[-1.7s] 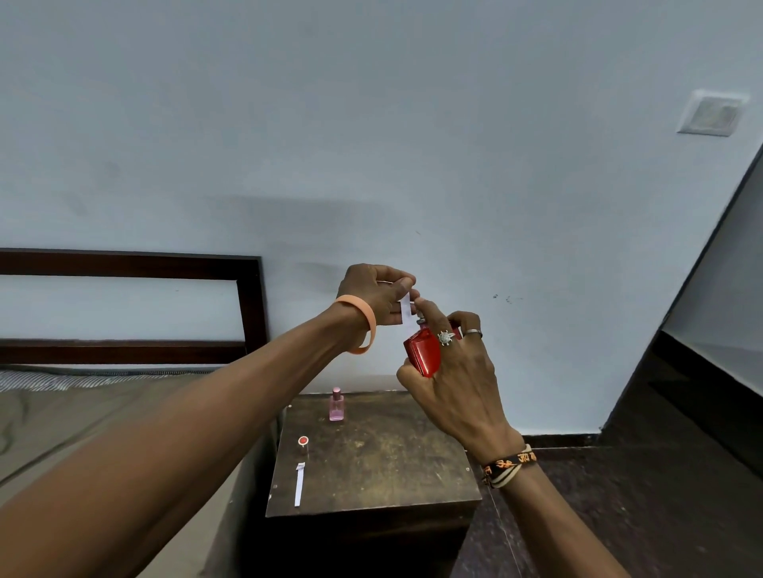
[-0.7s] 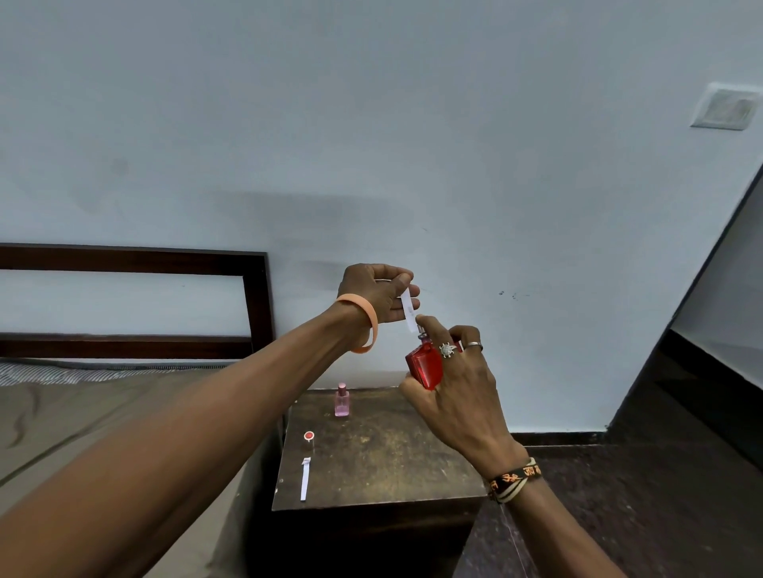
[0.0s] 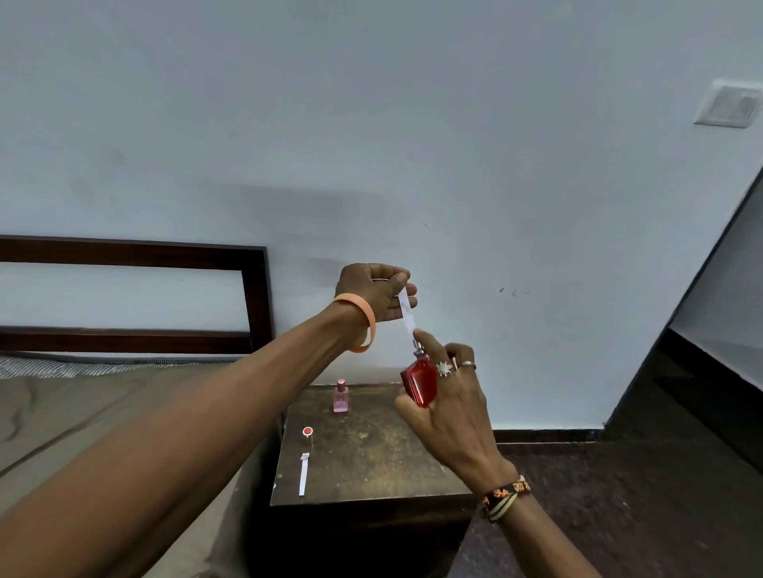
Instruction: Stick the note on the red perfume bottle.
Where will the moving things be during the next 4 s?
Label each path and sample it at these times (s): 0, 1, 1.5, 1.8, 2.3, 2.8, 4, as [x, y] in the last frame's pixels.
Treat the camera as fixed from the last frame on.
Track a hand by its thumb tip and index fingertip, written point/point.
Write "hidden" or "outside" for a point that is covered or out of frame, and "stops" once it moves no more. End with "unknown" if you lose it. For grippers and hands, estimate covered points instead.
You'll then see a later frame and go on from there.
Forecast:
red perfume bottle: [420, 381] [440, 448] [442, 437] [454, 437] [454, 437] [451, 439] [452, 449]
white paper strip: [407, 311] [416, 465] [424, 451] [436, 445] [436, 452] [427, 449] [297, 446]
left hand: [404, 281]/[405, 281] [423, 441]/[428, 442] [426, 431]/[430, 431] [439, 427]/[443, 425] [439, 433]/[444, 432] [431, 431]/[435, 429] [298, 425]/[301, 426]
right hand: [397, 397]/[418, 330] [426, 459]/[432, 424] [437, 449]/[436, 415] [451, 448]/[450, 416] [452, 449]/[449, 420] [450, 452]/[456, 421] [311, 441]/[308, 435]

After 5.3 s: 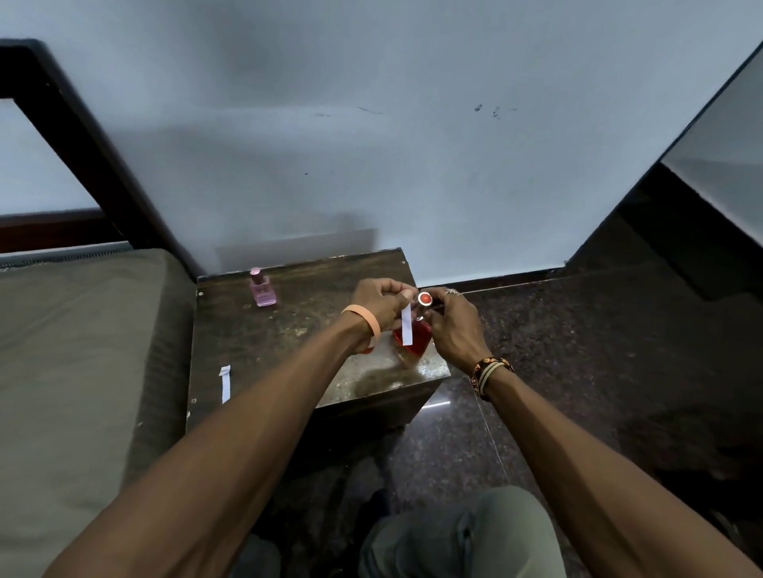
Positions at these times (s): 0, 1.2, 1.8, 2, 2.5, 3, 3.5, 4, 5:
white paper strip: [407, 324] [398, 340] [370, 338] [356, 338] [346, 355] [335, 344] [328, 326] [309, 395] [306, 366]
silver perfume cap with red top: [426, 299] [421, 312] hidden hidden hidden [431, 417] stops
left hand: [410, 296]/[415, 298] [402, 312]/[409, 313] [383, 313]/[372, 304] [370, 313]/[356, 304] [311, 295]/[300, 311] [241, 292]/[236, 295] [249, 296]/[241, 293] [241, 295]/[235, 299] [234, 286]/[228, 285]
right hand: [424, 311]/[414, 305] [417, 325]/[421, 306] [402, 294]/[400, 291] [376, 300]/[368, 308] [359, 320]/[362, 339] [351, 326]/[352, 344] [372, 288]/[365, 301] [334, 347]/[341, 367] [322, 321]/[319, 340]

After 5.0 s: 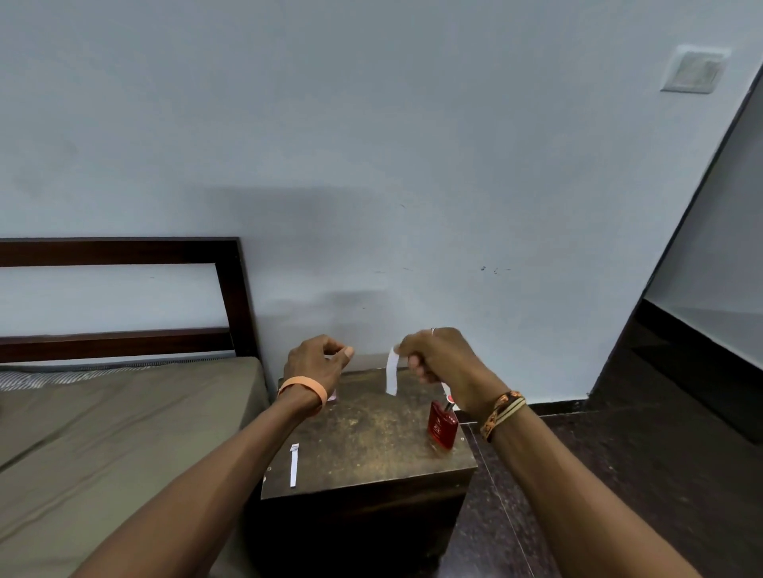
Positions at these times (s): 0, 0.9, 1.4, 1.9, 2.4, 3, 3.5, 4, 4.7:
white paper strip: [391, 372] [388, 363] [386, 393] [394, 344] [394, 388] [387, 378] [400, 335] [392, 411] [401, 405]
left hand: [348, 347]/[342, 349] [347, 349]/[341, 353] [347, 351]/[342, 356] [350, 351]/[345, 356] [349, 351]/[344, 355] [347, 350]/[341, 354] [347, 354]/[341, 358] [394, 384]/[392, 384] [399, 387]/[398, 386]
right hand: [400, 349]/[397, 360] [403, 348]/[404, 359] [401, 364]/[397, 369] [404, 337]/[406, 343] [398, 364]/[401, 373] [400, 355]/[400, 364] [406, 330]/[406, 336] [399, 383]/[401, 393] [399, 383]/[402, 389]

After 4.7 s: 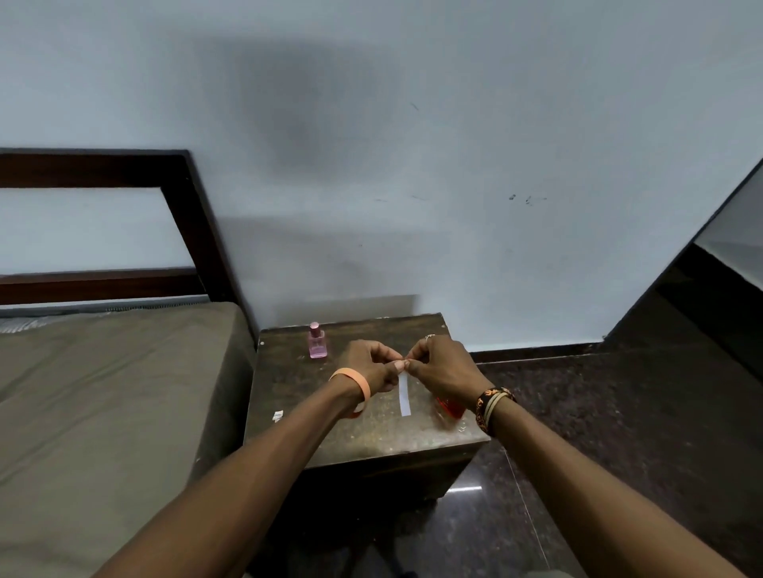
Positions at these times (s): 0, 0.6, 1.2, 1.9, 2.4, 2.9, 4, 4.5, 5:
red perfume bottle: [451, 408] [451, 408] [451, 408] [451, 408] [451, 408] [451, 408] [450, 390] stops
white paper strip: [404, 392] [414, 354] stops
left hand: [402, 365]/[401, 363] [408, 342]/[408, 339] [411, 338]/[412, 334] [408, 341]/[411, 341] [408, 339]/[411, 341] [405, 337]/[406, 331] [477, 405]/[459, 378] [471, 402]/[451, 373] [474, 397]/[459, 371]
right hand: [402, 361]/[405, 367] [414, 337]/[417, 343] [415, 336]/[417, 339] [414, 340]/[414, 341] [414, 338]/[412, 336] [418, 332]/[421, 328] [461, 375]/[462, 368] [447, 369]/[467, 368] [449, 366]/[462, 375]

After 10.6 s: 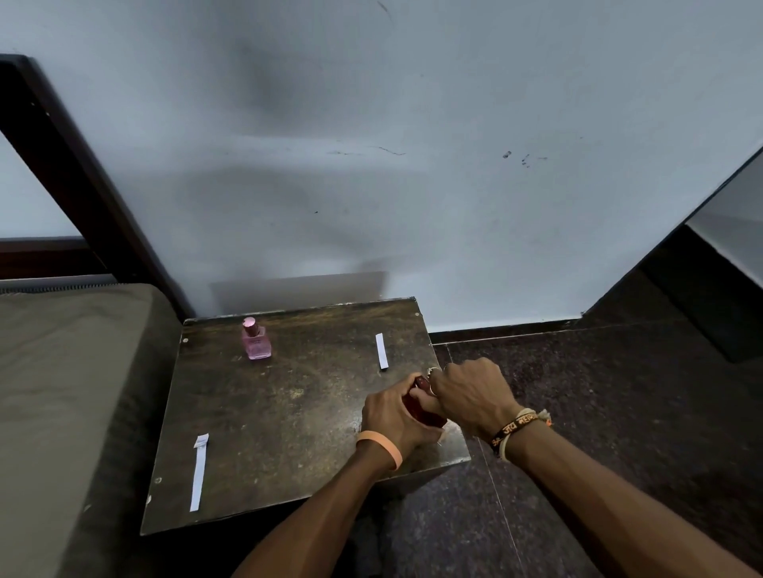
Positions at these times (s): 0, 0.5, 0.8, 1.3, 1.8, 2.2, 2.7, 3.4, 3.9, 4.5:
red perfume bottle: [420, 405] [415, 405] [418, 404] [413, 404] [416, 405] [417, 405] [415, 405] [430, 410] [406, 360] [382, 315]
silver perfume cap with red top: hidden hidden hidden hidden hidden hidden hidden [438, 389] [419, 336] [390, 289]
left hand: [450, 428]/[428, 383] [448, 427]/[426, 374] [447, 429]/[429, 378] [448, 428]/[425, 372] [448, 428]/[427, 381] [448, 427]/[428, 382] [448, 427]/[430, 389] [395, 422]/[414, 380] [380, 376]/[388, 340] [362, 331]/[363, 302]
right hand: [409, 381]/[440, 380] [408, 373]/[429, 378] [429, 395]/[448, 398] [416, 370]/[427, 378] [410, 366]/[438, 382] [417, 366]/[436, 376] [417, 370]/[424, 370] [421, 422]/[432, 404] [419, 371]/[423, 344] [394, 318]/[393, 297]

